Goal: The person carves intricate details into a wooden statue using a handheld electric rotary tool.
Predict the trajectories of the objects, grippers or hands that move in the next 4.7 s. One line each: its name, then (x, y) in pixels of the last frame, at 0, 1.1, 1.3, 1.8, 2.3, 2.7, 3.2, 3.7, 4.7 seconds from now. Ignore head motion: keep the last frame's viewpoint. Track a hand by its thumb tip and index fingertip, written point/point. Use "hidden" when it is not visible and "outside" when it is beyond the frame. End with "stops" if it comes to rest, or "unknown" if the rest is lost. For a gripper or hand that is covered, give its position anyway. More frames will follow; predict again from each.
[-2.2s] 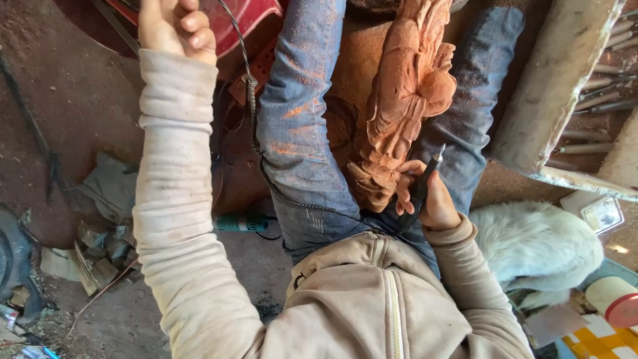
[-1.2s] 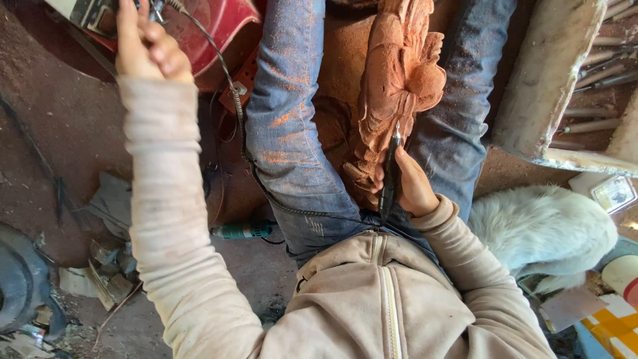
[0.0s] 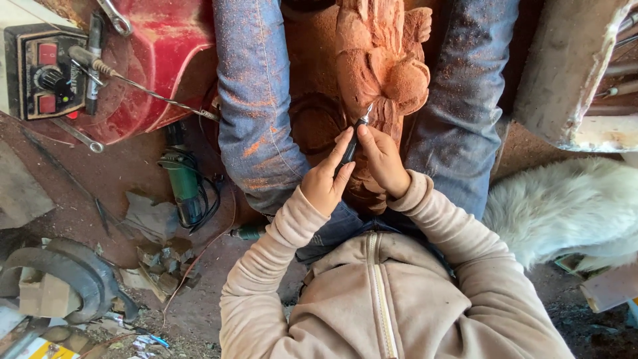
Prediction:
black handheld rotary carving tool: (350, 147) (346, 145) (343, 146) (342, 138) (338, 133) (335, 132) (334, 129) (333, 130) (386, 173)
left hand: (354, 163)/(353, 130) (349, 160)/(351, 123) (343, 160)/(346, 125) (345, 155)/(351, 118) (338, 148)/(347, 116) (335, 149)/(347, 119) (332, 146)/(347, 116) (329, 145)/(348, 120) (397, 193)/(377, 149)
right hand: (354, 125)/(345, 148) (356, 119)/(344, 143) (354, 122)/(343, 146) (360, 114)/(340, 132) (357, 117)/(341, 131) (356, 121)/(341, 133) (356, 120)/(343, 134) (357, 122)/(341, 132) (382, 148)/(390, 166)

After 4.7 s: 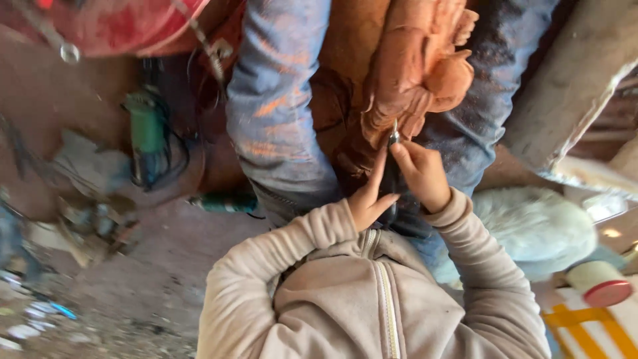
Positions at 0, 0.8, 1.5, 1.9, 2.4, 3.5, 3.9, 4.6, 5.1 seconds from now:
black handheld rotary carving tool: (391, 172) (389, 160) (389, 157) (392, 156) (394, 154) (394, 156) (392, 155) (393, 156) (386, 175)
left hand: (398, 193)/(389, 146) (401, 180)/(388, 137) (403, 179)/(390, 138) (406, 179)/(392, 136) (409, 177)/(395, 134) (408, 178)/(398, 133) (405, 176)/(392, 131) (395, 178)/(393, 133) (386, 192)/(387, 151)
right hand: (394, 146)/(395, 165) (388, 130)/(403, 158) (383, 129)/(398, 150) (385, 127)/(399, 150) (386, 125)/(399, 147) (393, 128)/(405, 151) (389, 127)/(404, 148) (400, 135)/(397, 135) (399, 160)/(385, 160)

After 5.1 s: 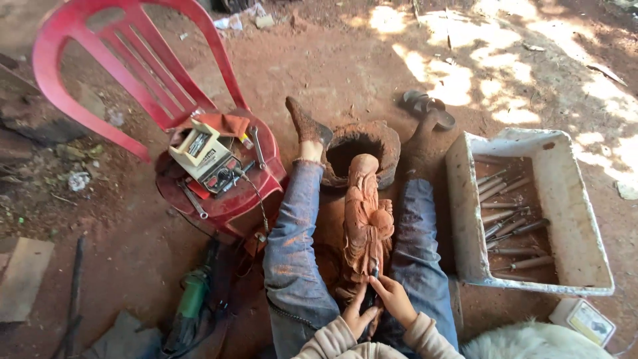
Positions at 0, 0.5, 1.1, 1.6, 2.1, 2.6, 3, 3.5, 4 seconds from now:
black handheld rotary carving tool: (370, 295) (375, 299) (375, 312) (376, 315) (378, 315) (368, 301) (354, 295) (347, 279) (349, 278)
left hand: (374, 308)/(366, 280) (380, 314)/(371, 279) (309, 178)/(320, 178) outside/(235, 23) (341, 265)/(346, 229) (357, 304)/(359, 285) (351, 309)/(351, 286) (346, 286)/(353, 268) (348, 285)/(355, 267)
right hand: (372, 280)/(367, 287) (381, 284)/(373, 292) (379, 292)/(377, 304) (381, 295)/(377, 307) (383, 296)/(379, 309) (375, 285)/(372, 295) (359, 282)/(360, 299) (361, 268)/(359, 280) (363, 266)/(356, 275)

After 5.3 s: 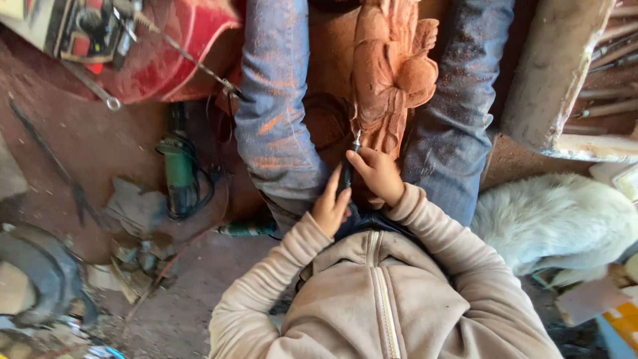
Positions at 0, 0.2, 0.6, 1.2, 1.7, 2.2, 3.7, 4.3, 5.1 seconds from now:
black handheld rotary carving tool: (347, 172) (351, 175) (336, 156) (333, 153) (332, 150) (345, 157) (354, 166) stops
left hand: (348, 192)/(340, 165) (359, 194)/(345, 166) (336, 169)/(345, 143) (334, 160)/(344, 139) (331, 161)/(342, 139) (343, 167)/(354, 140) (355, 181)/(356, 154) stops
right hand: (350, 153)/(354, 164) (352, 155)/(357, 164) (355, 138)/(356, 150) (354, 134)/(348, 147) (353, 133)/(343, 142) (364, 140)/(356, 151) (369, 143)/(362, 158) stops

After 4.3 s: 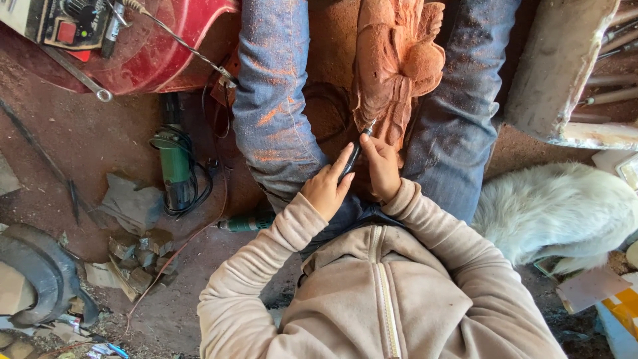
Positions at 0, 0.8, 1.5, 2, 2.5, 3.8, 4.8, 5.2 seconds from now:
black handheld rotary carving tool: (351, 159) (347, 159) (346, 159) (345, 163) (369, 177) (357, 162) (373, 157) (375, 171)
left hand: (352, 175)/(352, 146) (348, 175)/(350, 146) (343, 175)/(346, 147) (346, 182)/(343, 152) (383, 194)/(359, 156) (362, 179)/(347, 145) (375, 177)/(364, 149) (378, 183)/(368, 151)
right hand: (366, 138)/(357, 150) (364, 135)/(356, 151) (360, 136)/(354, 152) (353, 139)/(351, 155) (359, 147)/(374, 162) (353, 131)/(373, 150) (376, 142)/(382, 158) (381, 152)/(380, 133)

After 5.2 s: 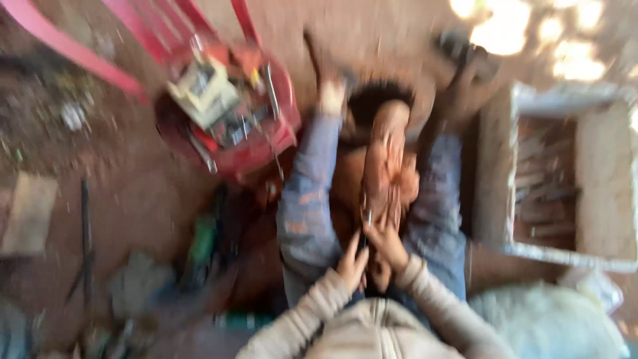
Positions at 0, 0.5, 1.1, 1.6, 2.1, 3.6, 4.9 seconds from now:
black handheld rotary carving tool: (363, 244) (370, 234) (368, 230) (365, 228) (366, 226) (363, 229) (367, 220)
left hand: (365, 254)/(358, 232) (372, 242)/(365, 223) (373, 238)/(363, 221) (372, 235)/(361, 216) (371, 237)/(360, 218) (367, 235)/(359, 217) (370, 229)/(367, 208)
right hand: (367, 227)/(366, 217) (370, 218)/(376, 233) (366, 214)/(375, 231) (368, 218)/(371, 232) (370, 215)/(370, 229) (367, 215)/(368, 227) (373, 210)/(371, 221)

